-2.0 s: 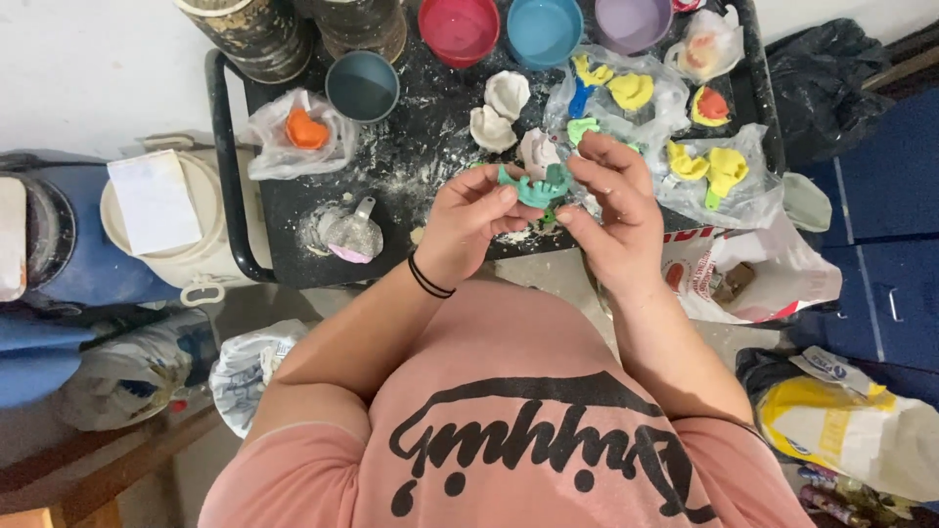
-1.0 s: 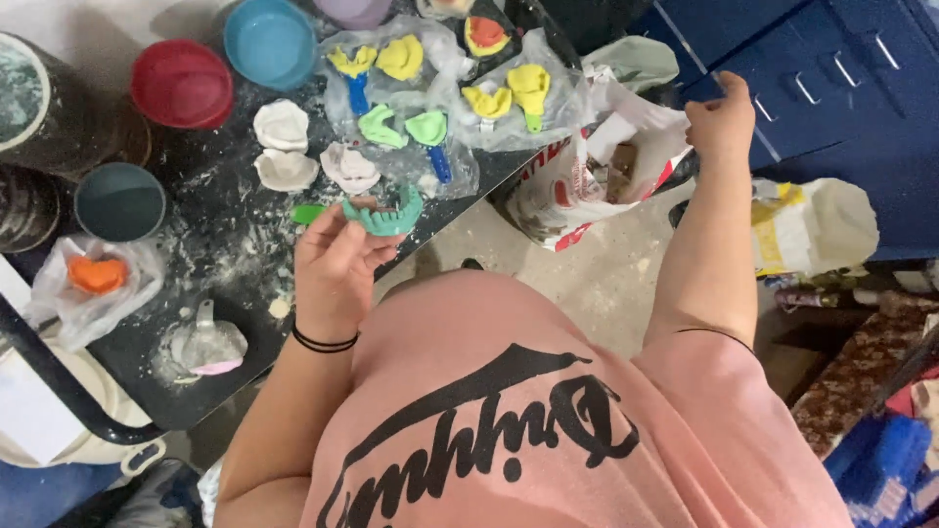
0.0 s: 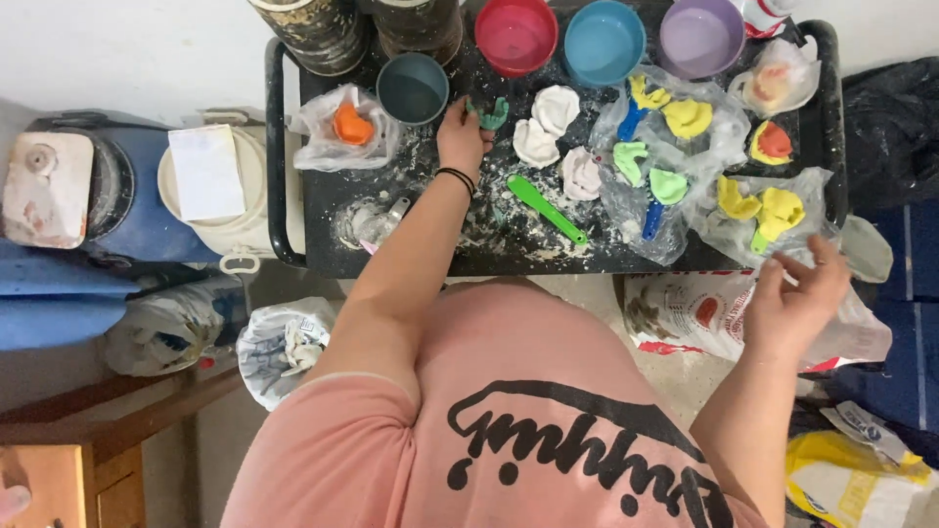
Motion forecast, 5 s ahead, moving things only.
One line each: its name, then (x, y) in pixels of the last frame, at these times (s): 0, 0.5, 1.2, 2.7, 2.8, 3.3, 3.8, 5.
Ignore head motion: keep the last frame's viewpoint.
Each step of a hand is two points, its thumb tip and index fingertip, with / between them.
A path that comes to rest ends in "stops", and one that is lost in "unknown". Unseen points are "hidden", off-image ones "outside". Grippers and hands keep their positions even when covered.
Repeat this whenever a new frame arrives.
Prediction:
dark gray-blue mixing bowl: (412, 88) (412, 88) (413, 93) (586, 220) stops
green spatula: (546, 210) (546, 210) (536, 220) (662, 258) (663, 255) (651, 252) (627, 240) (576, 217)
tall brown canister with white rim: (418, 23) (418, 23) (418, 23) (413, 39) (412, 45) (459, 122) (481, 183) (475, 188)
small scoop with pink patch: (377, 224) (377, 224) (377, 224) (377, 224) (377, 224) (377, 224) (377, 224) (401, 228)
left hand: (471, 113)/(464, 97) (434, 155)/(449, 146) (408, 138)/(411, 138) (425, 88)/(413, 89) (421, 90)/(409, 92) (440, 191)/(418, 192) (467, 232)/(452, 212) (416, 252)/(395, 193)
right hand: (777, 263)/(814, 238) (656, 259)/(639, 257) (565, 248)/(578, 238) (663, 295)/(671, 277) (665, 292)/(674, 274) (653, 294)/(660, 275) (633, 277)/(643, 258) (490, 238)/(500, 193)

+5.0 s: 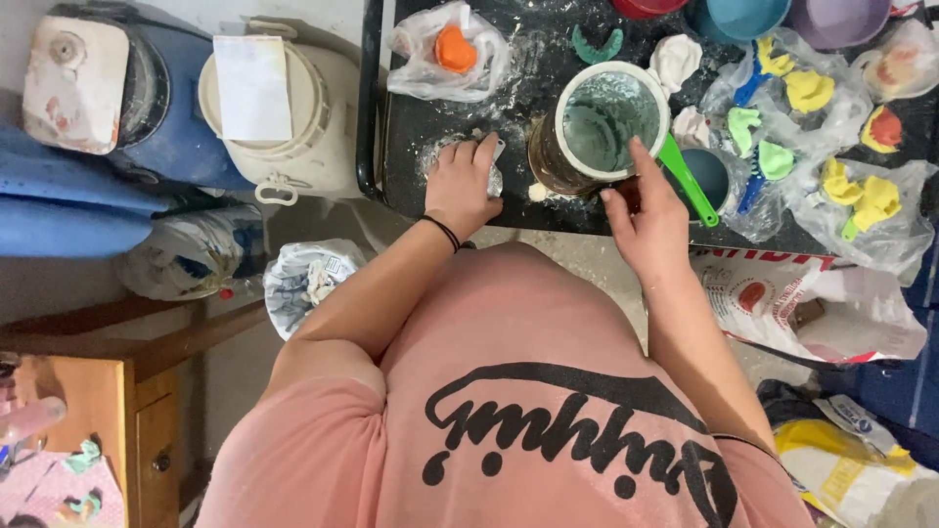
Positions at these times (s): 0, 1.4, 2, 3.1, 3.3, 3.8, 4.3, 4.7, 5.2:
small scoop with pink patch: (484, 173) (419, 128) (419, 151) stops
left hand: (497, 201)/(490, 134) (441, 147)/(453, 133) (435, 286)/(480, 234) (246, 362)/(240, 328) (199, 370)/(163, 338) (215, 321)/(163, 286) (277, 331)/(280, 318) (259, 337)/(245, 313) (178, 300)/(213, 264)
right hand: (607, 192)/(634, 144) (623, 223)/(597, 241) (477, 422)/(412, 379) (202, 332)/(221, 337) (149, 316)/(155, 330) (153, 266)/(146, 260) (176, 306)/(213, 267) (265, 260)/(287, 228) (157, 381)/(129, 332)

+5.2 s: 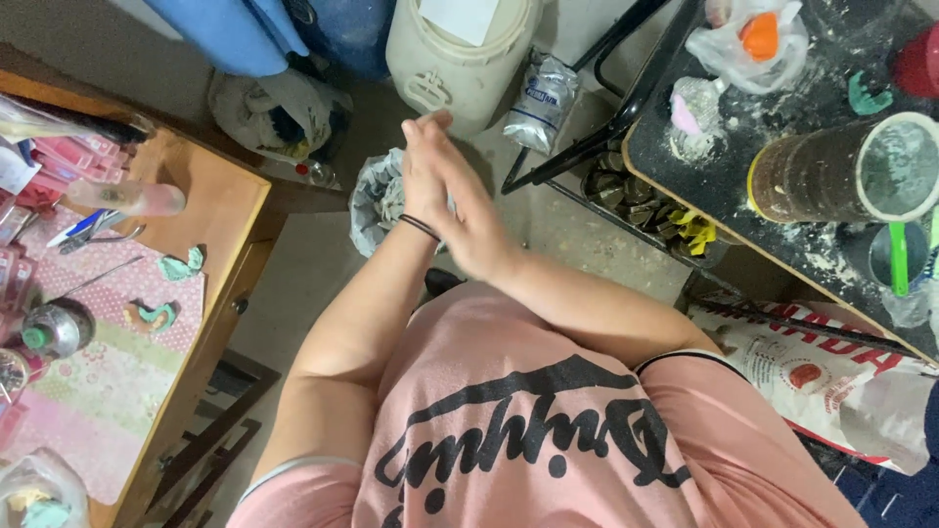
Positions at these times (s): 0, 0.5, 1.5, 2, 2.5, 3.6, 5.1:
left hand: (420, 137)/(454, 118) (449, 158)/(514, 135) (462, 188)/(461, 191) (427, 188)/(433, 182) (456, 207)/(424, 167) (392, 255)/(386, 228) (434, 140)/(438, 134)
right hand: (418, 205)/(418, 141) (504, 131)/(497, 142) (517, 196)/(529, 175) (563, 197)/(571, 207) (559, 198)/(573, 212) (472, 123)/(487, 119) (553, 90)/(579, 83)

